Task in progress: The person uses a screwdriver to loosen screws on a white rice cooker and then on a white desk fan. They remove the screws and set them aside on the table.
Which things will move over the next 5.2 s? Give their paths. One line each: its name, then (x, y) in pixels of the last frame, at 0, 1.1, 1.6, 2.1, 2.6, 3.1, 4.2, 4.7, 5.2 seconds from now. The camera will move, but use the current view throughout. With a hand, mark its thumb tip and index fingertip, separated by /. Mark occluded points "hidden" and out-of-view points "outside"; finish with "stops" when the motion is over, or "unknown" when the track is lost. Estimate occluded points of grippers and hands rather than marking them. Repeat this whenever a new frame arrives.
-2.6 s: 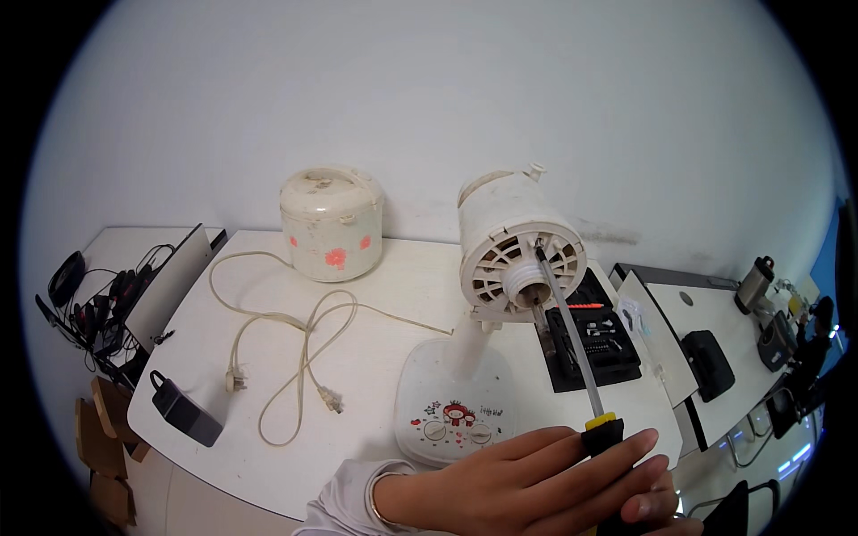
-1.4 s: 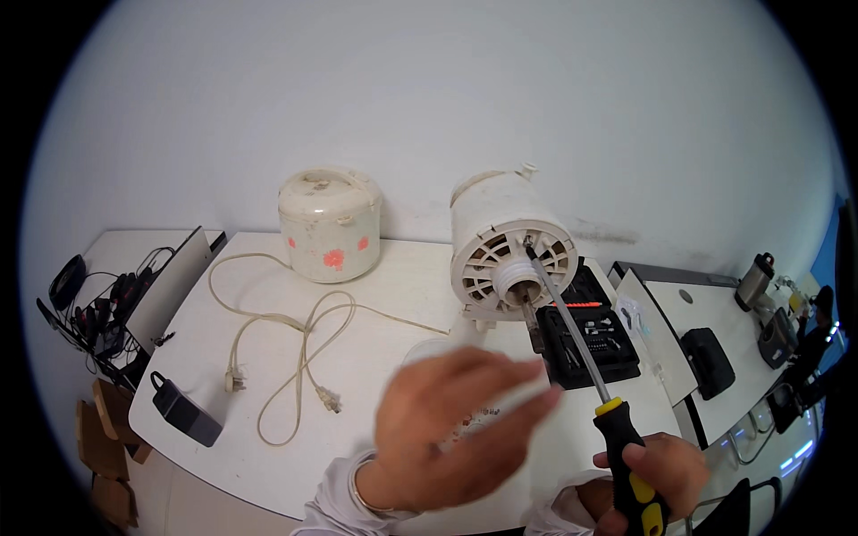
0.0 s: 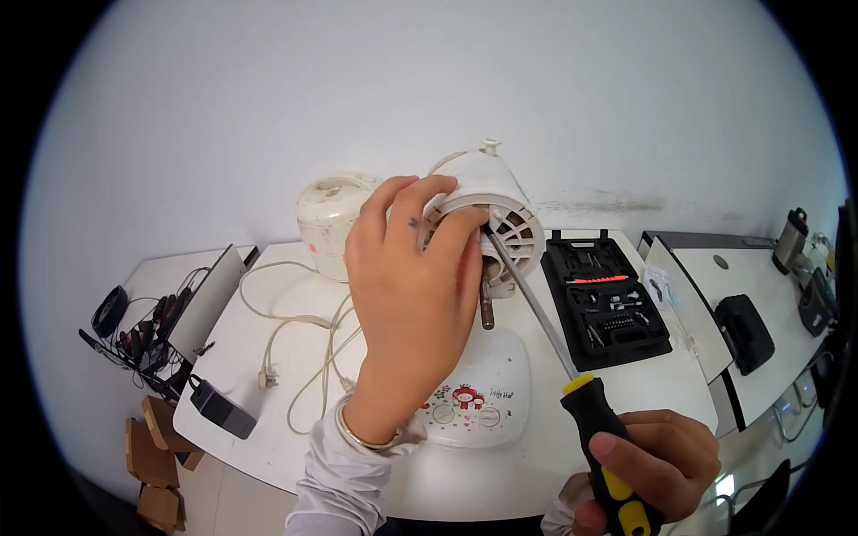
black and yellow screwdriver: (579, 387) (595, 402) (591, 475) (583, 475) outside outside (704, 331) (592, 278) (574, 258)
small metal screw: (484, 225) (489, 218) hidden hidden hidden hidden hidden (377, 354) (377, 354)
left hand: (463, 233)/(475, 221) (474, 242)/(469, 199) (431, 296)/(444, 281) (438, 436)/(440, 428) (492, 440)/(488, 438) (431, 358)/(420, 356) (405, 276)/(402, 251) (494, 273)/(481, 212) (496, 275)/(488, 212)
right hand: (574, 501)/(602, 432) (579, 529)/(615, 454) outside/(611, 514) outside/(615, 505) outside outside (720, 443)/(758, 370) (637, 350)/(670, 310) (601, 323)/(638, 283)

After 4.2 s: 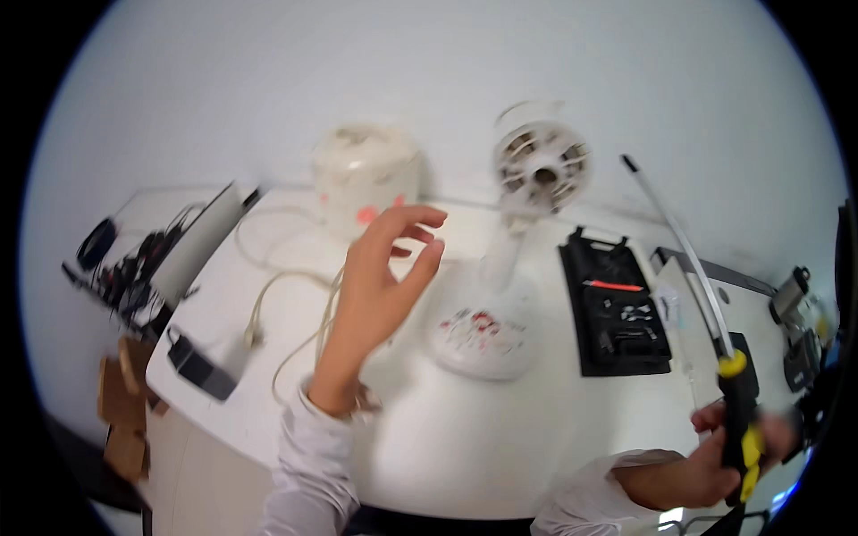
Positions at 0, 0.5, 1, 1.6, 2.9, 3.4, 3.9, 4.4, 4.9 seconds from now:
black and yellow screwdriver: (732, 366) (656, 295) (635, 269) (621, 275) (609, 276) (609, 275) (617, 270) (606, 269) (613, 273)
left hand: (435, 250)/(436, 221) (536, 264)/(540, 195) (540, 268)/(550, 198) (535, 265)/(559, 205) (606, 299)/(626, 339) (619, 328)/(642, 322) (620, 330)/(646, 320) (605, 315)/(643, 309) (607, 319)/(644, 313)
right hand: (732, 473)/(767, 411) (704, 382)/(715, 341) (657, 344)/(689, 307) (597, 358)/(651, 321) (568, 424)/(664, 340) (612, 405)/(627, 372) (596, 381)/(676, 344) (568, 396)/(658, 348) (620, 399)/(626, 373)

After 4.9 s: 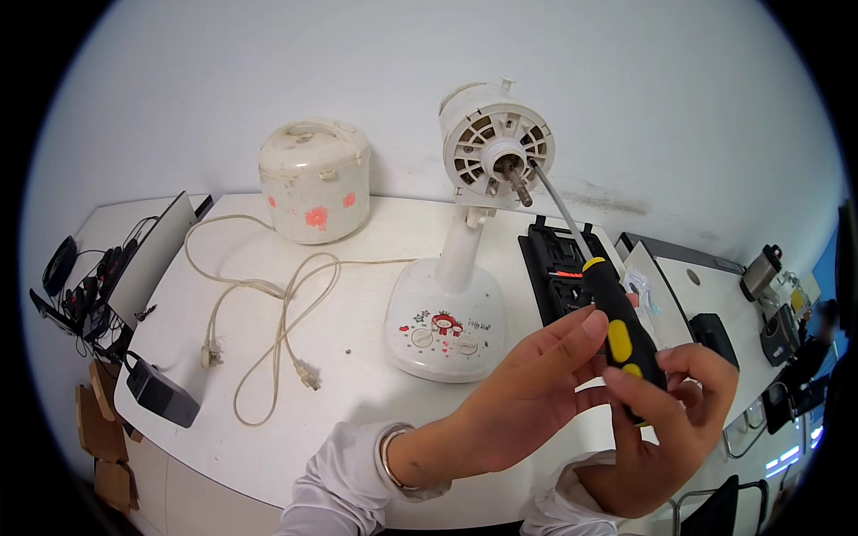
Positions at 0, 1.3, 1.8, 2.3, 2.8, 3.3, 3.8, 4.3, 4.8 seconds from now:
black and yellow screwdriver: (595, 267) (603, 268) (579, 272) (567, 307) (581, 316) (571, 287) stops
left hand: (593, 320)/(629, 308) (618, 350)/(629, 309) (599, 329)/(625, 309) (612, 350)/(623, 317) (597, 344)/(629, 331) (582, 305)/(602, 313) (581, 309)/(600, 312) stops
right hand: (608, 402)/(617, 378) (594, 425)/(682, 347) (578, 414)/(601, 389) (637, 399)/(671, 342) (568, 453)/(613, 394) (560, 428)/(570, 364) stops

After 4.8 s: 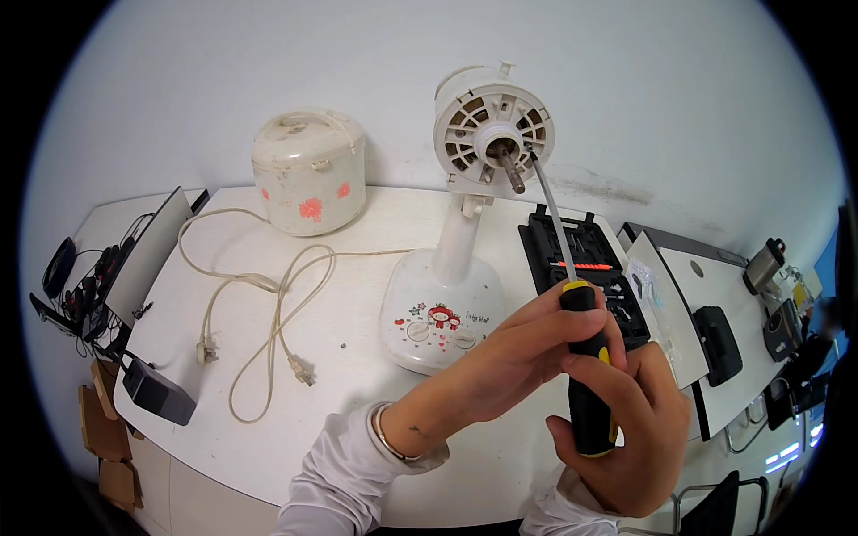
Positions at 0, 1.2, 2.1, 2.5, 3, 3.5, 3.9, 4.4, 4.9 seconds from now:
black and yellow screwdriver: (576, 288) (577, 286) (620, 274) (628, 270) (627, 267) (629, 268) (625, 267) (618, 266) (596, 274)
left hand: (588, 310)/(608, 313) (598, 305)/(606, 311) (499, 238)/(501, 168) (510, 243)/(505, 169) (505, 246)/(498, 173) unknown
right hand: (560, 431)/(576, 369) (557, 426)/(588, 363) (642, 374)/(655, 301) (666, 358)/(656, 296) (671, 341)/(650, 285) (671, 344)/(655, 284) (661, 356)/(661, 295) (638, 366)/(666, 323) (607, 385)/(617, 340)

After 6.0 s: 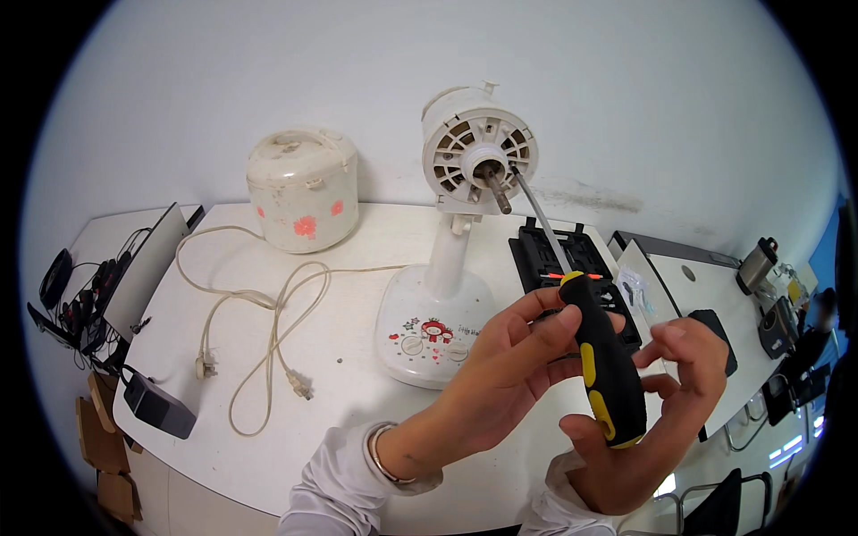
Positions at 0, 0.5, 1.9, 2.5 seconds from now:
black and yellow screwdriver: (572, 279) (557, 283) (545, 295) (550, 301)
left hand: (562, 304)/(594, 297) (555, 302)/(592, 285) (539, 301)/(562, 276) (542, 308)/(568, 283)
right hand: (540, 423)/(670, 333) (552, 404)/(557, 396) (547, 437)/(532, 419) (541, 441)/(537, 424)

